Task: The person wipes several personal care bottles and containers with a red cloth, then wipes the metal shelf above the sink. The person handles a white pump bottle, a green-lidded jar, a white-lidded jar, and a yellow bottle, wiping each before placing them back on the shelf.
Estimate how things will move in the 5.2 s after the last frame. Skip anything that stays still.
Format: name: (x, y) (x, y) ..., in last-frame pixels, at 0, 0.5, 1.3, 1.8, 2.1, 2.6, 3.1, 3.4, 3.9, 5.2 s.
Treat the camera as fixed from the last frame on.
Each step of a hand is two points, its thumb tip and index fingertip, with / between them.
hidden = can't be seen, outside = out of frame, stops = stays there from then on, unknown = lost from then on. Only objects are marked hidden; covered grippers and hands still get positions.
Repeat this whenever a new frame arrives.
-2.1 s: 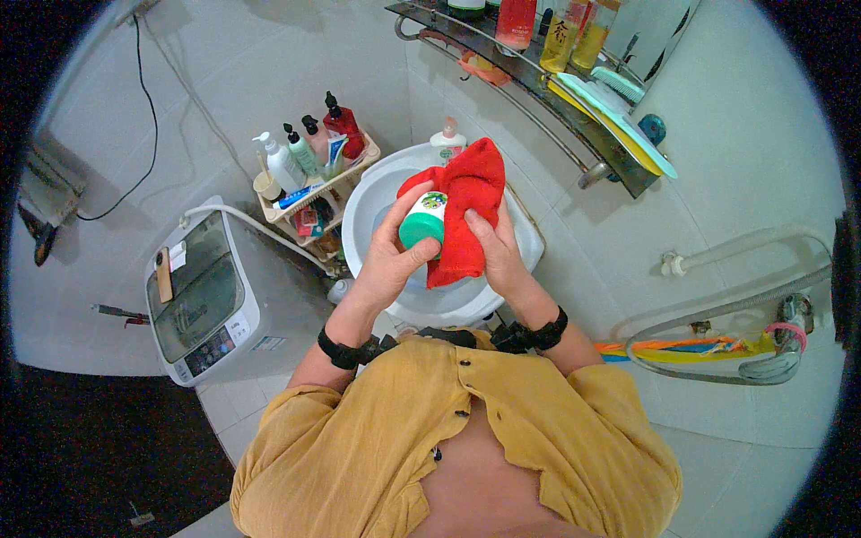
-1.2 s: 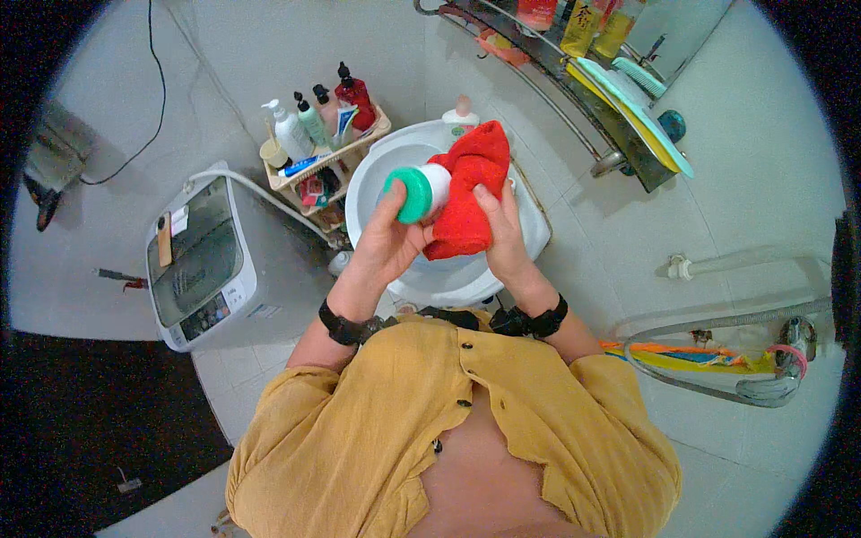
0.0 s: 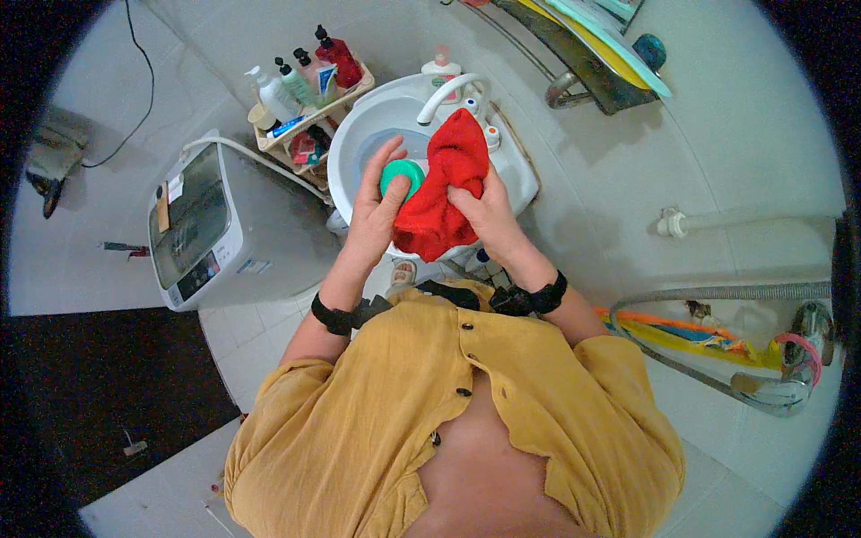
red cloth: (444, 188) (471, 168) (462, 155) (380, 214) (345, 203) (303, 182) (283, 178) (288, 159) (356, 162) (406, 159)
white jar with green lid: (402, 179) (423, 174) (423, 169) (324, 162) (236, 196) (201, 185) (200, 183) stops
left hand: (406, 175)/(402, 147) (416, 177)/(422, 155) (441, 189)/(412, 141) (340, 172)/(308, 146) (245, 190)/(224, 195) (211, 184)/(190, 183) (209, 183)/(186, 179) (204, 143)/(185, 140) outside outside
right hand: (450, 187)/(454, 150) (461, 185)/(478, 139) (472, 152)/(456, 132) (394, 168)/(377, 162) (355, 158)/(344, 155) (311, 149)/(311, 143) (289, 148)/(292, 141) (300, 128)/(298, 123) (380, 141)/(373, 124) (446, 135)/(429, 125)

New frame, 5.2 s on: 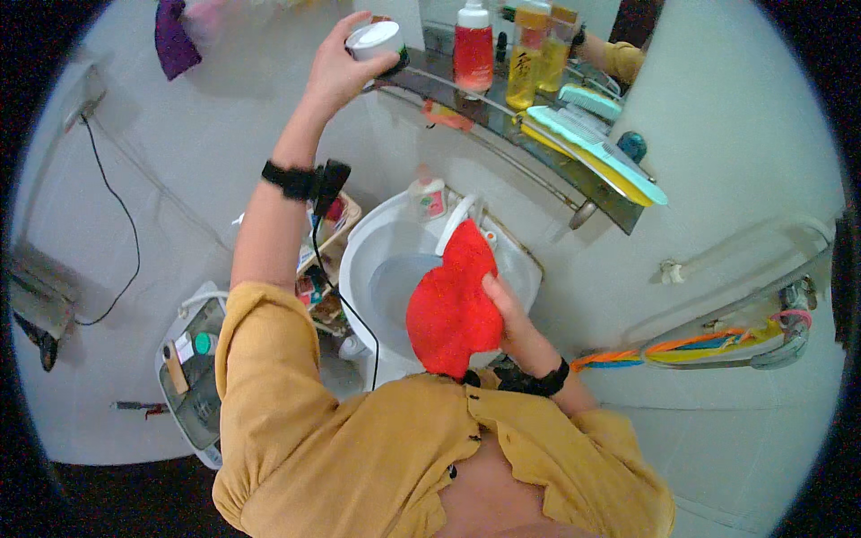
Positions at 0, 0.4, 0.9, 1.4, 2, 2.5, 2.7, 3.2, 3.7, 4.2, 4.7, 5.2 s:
red cloth: (453, 303) (413, 317) (417, 343) (425, 333) (419, 323) (429, 332) (426, 350) (400, 402) (335, 486) (300, 499) (276, 500) (266, 520)
dark green jar with white lid: (378, 47) (410, 252) (430, 278) (438, 273) (441, 273) (448, 282) (441, 299) (396, 358) (313, 462) (263, 479) (235, 483) (226, 510)
small round white cap: hidden hidden hidden (431, 275) (386, 248) (373, 275) (364, 302) (314, 380) (271, 485) (299, 529) (300, 533) outside
left hand: (395, 61)/(372, 19) (421, 278)/(404, 209) (434, 308)/(428, 249) (422, 288)/(427, 269) (377, 254)/(384, 243) (368, 277)/(370, 270) (358, 308)/(361, 291) (303, 384)/(306, 369) (265, 491)/(264, 481) (295, 535)/(293, 526) outside/(294, 531) outside
right hand: (487, 275)/(459, 263) (480, 241)/(413, 251) (461, 261)/(420, 264) (466, 258)/(424, 260) (470, 259)/(430, 258) (475, 266)/(436, 272) (463, 278)/(425, 292) (412, 337)/(388, 346) (318, 440)/(310, 442) (258, 457)/(266, 466) (223, 463)/(239, 478) (214, 494)/(233, 503)

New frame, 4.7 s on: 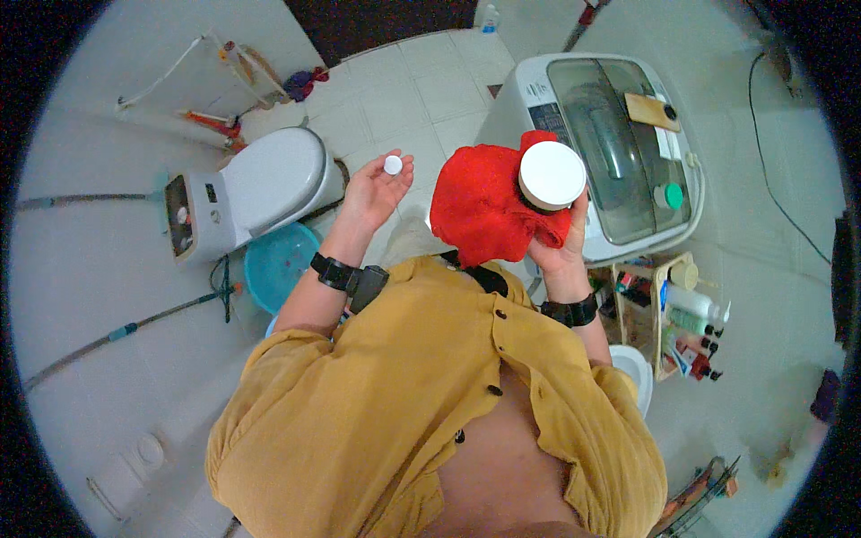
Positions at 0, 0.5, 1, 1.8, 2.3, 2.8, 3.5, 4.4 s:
red cloth: (487, 204) (440, 138) (339, 60) (327, 38) (405, 59) (489, 98) (573, 236) (575, 283)
dark green jar with white lid: (552, 178) (494, 98) (373, 16) outside (402, 12) (454, 102) (532, 194) (525, 207)
small round white cap: (393, 164) (309, 121) (214, 131) hidden hidden hidden hidden hidden
left hand: (382, 157)/(396, 153) (298, 118)/(307, 109) (206, 131)/(213, 126) (338, 7)/outside (393, 1)/(418, 6) (467, 101)/(493, 98) (522, 245)/(561, 158) (499, 238)/(553, 203)
right hand: (587, 181)/(535, 159) (520, 90)/(479, 93) outside/(367, 18) outside (468, 32)/(440, 31) (450, 112)/(516, 88) (565, 253)/(569, 200) (553, 276)/(573, 261)

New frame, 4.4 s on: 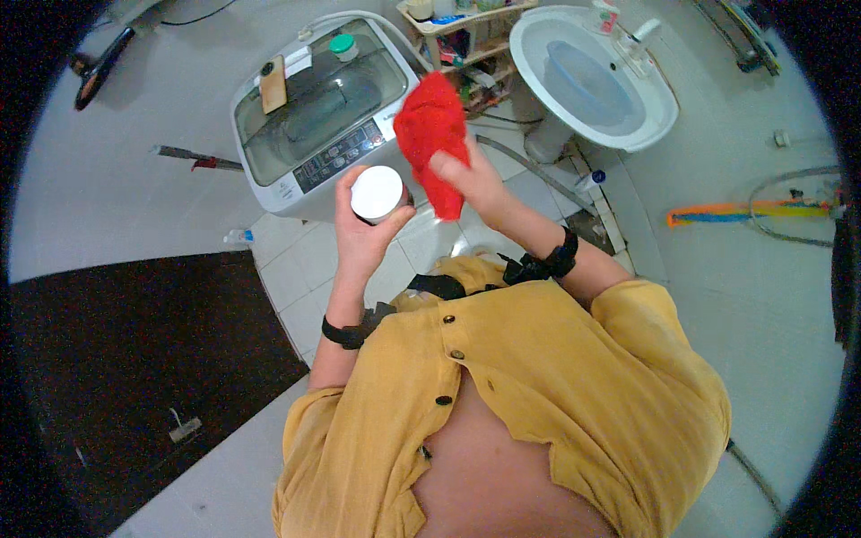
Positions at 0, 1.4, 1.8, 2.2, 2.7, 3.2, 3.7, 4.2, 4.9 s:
red cloth: (433, 137) (381, 206) (442, 200) (469, 202) (524, 172) (533, 138) (560, 131) (542, 127) (513, 164)
dark green jar with white lid: (381, 195) hidden (397, 189) (440, 184) (470, 157) (492, 167) (501, 146) (516, 183) (498, 161)
left hand: (415, 212)/(371, 170) (410, 229)/(406, 184) (427, 213)/(382, 152) (439, 186)/(430, 147) (464, 152)/(472, 139) (503, 155)/(517, 158) (489, 131)/(509, 132) (503, 144)/(528, 155) (496, 153)/(513, 151)
right hand: (427, 164)/(416, 141) (391, 205)/(391, 164) (454, 162)/(412, 163) (483, 162)/(460, 151) (535, 150)/(519, 137) (538, 142)/(523, 123) (571, 139)/(550, 114) (550, 125)/(535, 109) (507, 181)/(515, 127)

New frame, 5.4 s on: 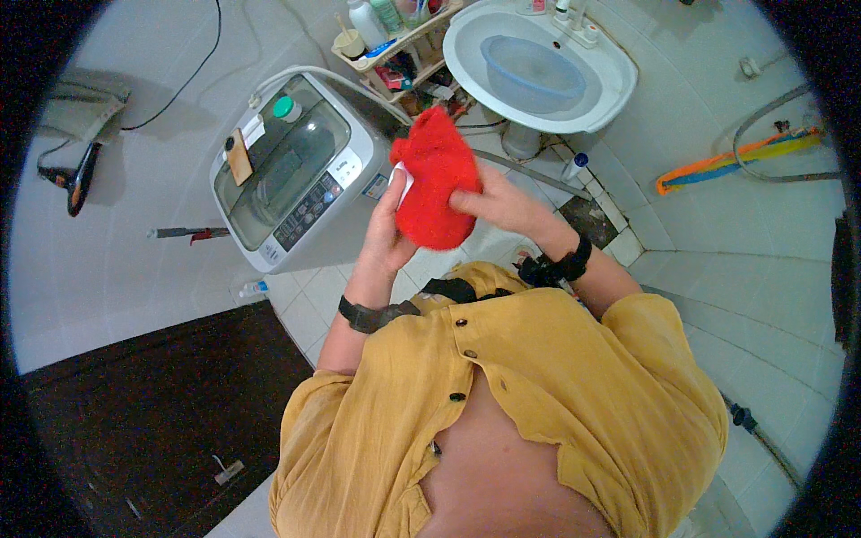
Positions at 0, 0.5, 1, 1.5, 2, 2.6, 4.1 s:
red cloth: (437, 179) (439, 173) (414, 188) (446, 147) (445, 163) (474, 168) (575, 61)
dark green jar with white lid: (402, 182) (411, 190) (420, 198) (429, 207) (409, 188) (448, 158) (526, 31)
left hand: (391, 173)/(427, 162) (416, 187)/(444, 178) (399, 175)/(425, 166) (399, 174)/(429, 167) (400, 174)/(434, 168) (457, 170)/(427, 122) (501, 7)/(535, 8)
right hand: (441, 198)/(433, 162) (438, 181)/(431, 154) (424, 213)/(425, 157) (446, 149)/(441, 131) (430, 198)/(428, 157) (492, 123)/(438, 134) (582, 36)/(582, 31)

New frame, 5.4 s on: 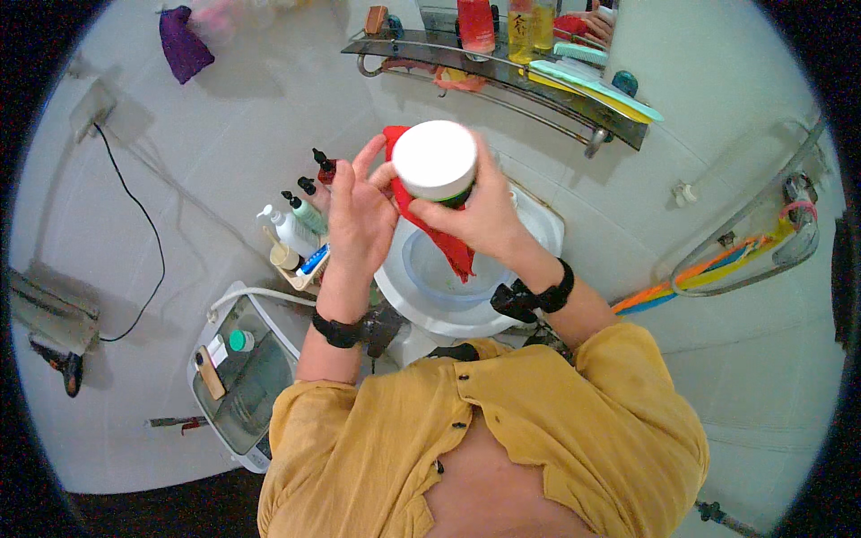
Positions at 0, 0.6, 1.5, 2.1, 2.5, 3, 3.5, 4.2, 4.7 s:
red cloth: (433, 229) (375, 173) (397, 38) (393, 34) (400, 25) (398, 31) (353, 123) (409, 206) (408, 169)
dark green jar with white lid: (436, 164) (483, 153) (497, 159) (511, 165) (509, 165) (511, 166) (460, 147) (388, 120) (372, 93)
left hand: (337, 161)/(387, 138) (323, 134)/(339, 123) (423, 35)/(416, 33) (394, 32)/(380, 37) (399, 19)/(401, 25) (390, 27)/(396, 31) (330, 102)/(329, 82) (357, 130)/(395, 121) (358, 97)/(383, 92)
right hand: (414, 206)/(447, 131) (464, 184)/(482, 136) (480, 185)/(497, 145) (494, 189)/(511, 149) (494, 189)/(510, 149) (495, 190)/(512, 150) (445, 180)/(460, 124) (381, 157)/(395, 102) (400, 163)/(410, 114)

